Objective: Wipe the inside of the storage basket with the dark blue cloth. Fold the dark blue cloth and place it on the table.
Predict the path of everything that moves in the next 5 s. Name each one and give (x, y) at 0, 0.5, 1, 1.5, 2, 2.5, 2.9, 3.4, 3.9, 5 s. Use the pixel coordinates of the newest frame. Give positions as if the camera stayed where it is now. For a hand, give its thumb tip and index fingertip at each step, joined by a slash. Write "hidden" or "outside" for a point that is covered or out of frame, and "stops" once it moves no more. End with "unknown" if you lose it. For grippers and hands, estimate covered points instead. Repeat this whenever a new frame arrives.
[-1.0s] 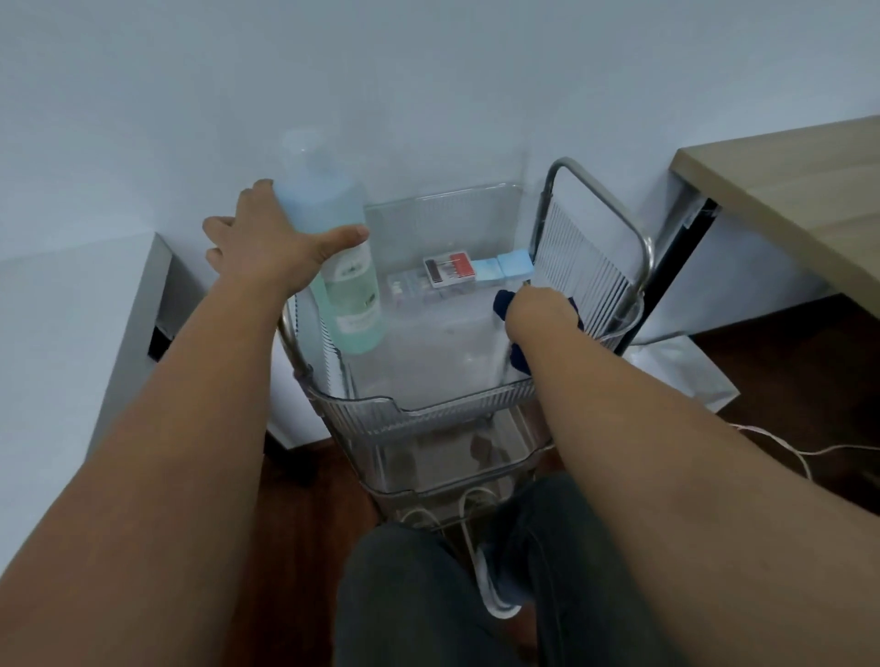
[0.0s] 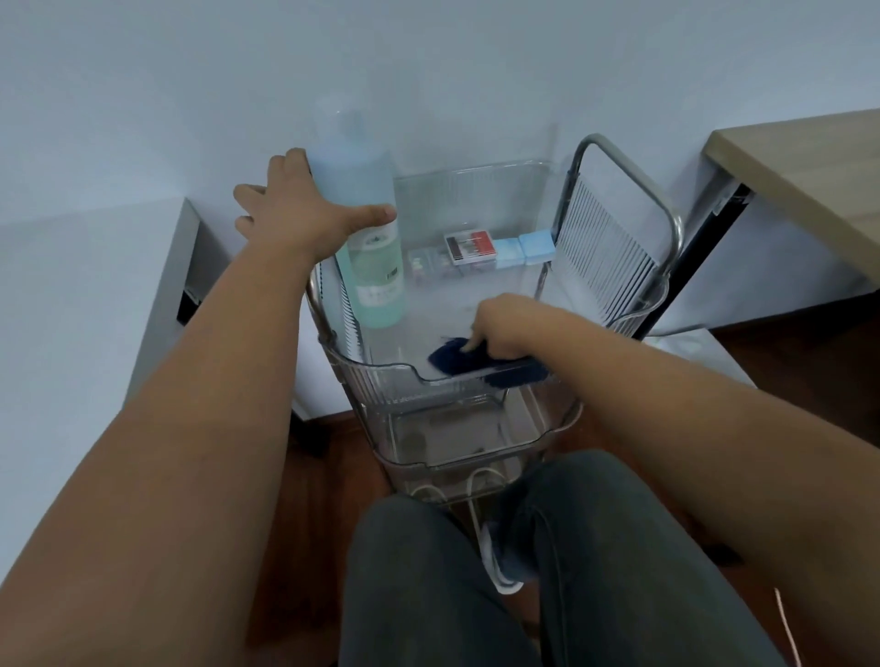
dark blue cloth: (484, 362) (427, 383) (515, 351) (477, 283) (476, 325) (484, 330) (471, 289) (490, 295) (534, 291) (499, 80)
left hand: (398, 203)/(319, 173) (392, 198)/(316, 171) (390, 197)/(306, 156) (446, 251)/(409, 242) (460, 268)/(472, 266) (469, 243)/(481, 233) (375, 246)/(380, 233) (462, 103)/(437, 84) (485, 148)/(504, 88) outside
right hand: (478, 349)/(473, 338) (413, 368)/(396, 377) (526, 337)/(504, 367) (489, 279)/(499, 214) (486, 309)/(484, 249) (495, 241)/(502, 236) (553, 165)/(557, 149) (530, 143)/(524, 121) (505, 175)/(529, 149) outside

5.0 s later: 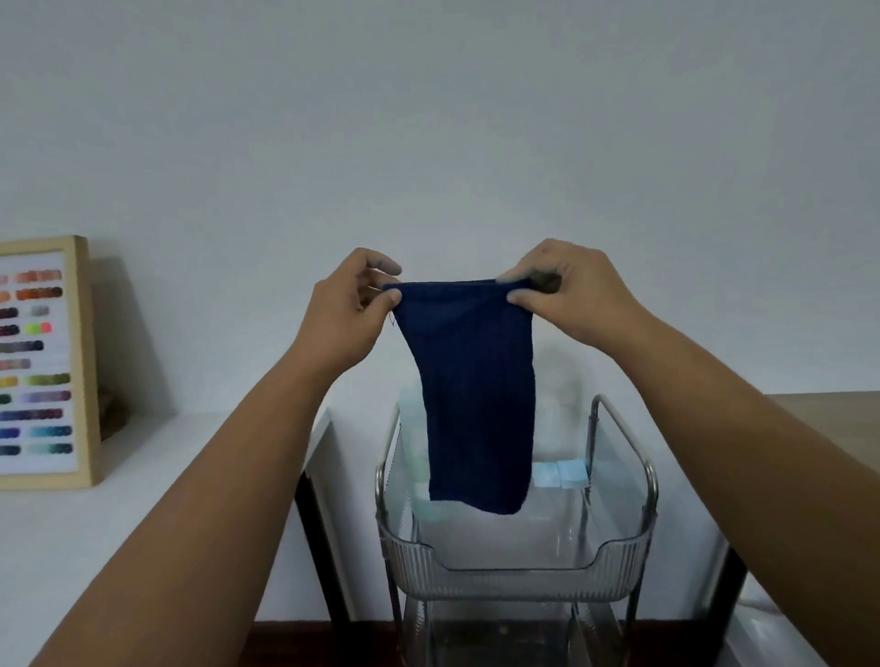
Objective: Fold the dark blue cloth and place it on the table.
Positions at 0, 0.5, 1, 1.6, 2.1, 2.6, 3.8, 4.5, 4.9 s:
dark blue cloth: (474, 389) (292, 426) (104, 490) outside (149, 638) (151, 632) (197, 598) (108, 630) (108, 630)
translucent bottle of pale green liquid: (414, 447) (414, 447) (414, 447) (414, 447) (414, 447) (414, 447) (414, 447) (414, 447) (431, 424)
left hand: (392, 291)/(401, 273) (113, 262)/(107, 227) outside outside outside outside/(42, 633) (152, 544)/(157, 504) (427, 437)/(416, 353) (427, 421)/(428, 353)
right hand: (509, 297)/(496, 282) (337, 284)/(314, 260) (64, 358)/(70, 343) outside (117, 566)/(111, 561) (104, 629)/(83, 613) (204, 542)/(208, 505) (420, 479)/(445, 426) (430, 458)/(443, 411)

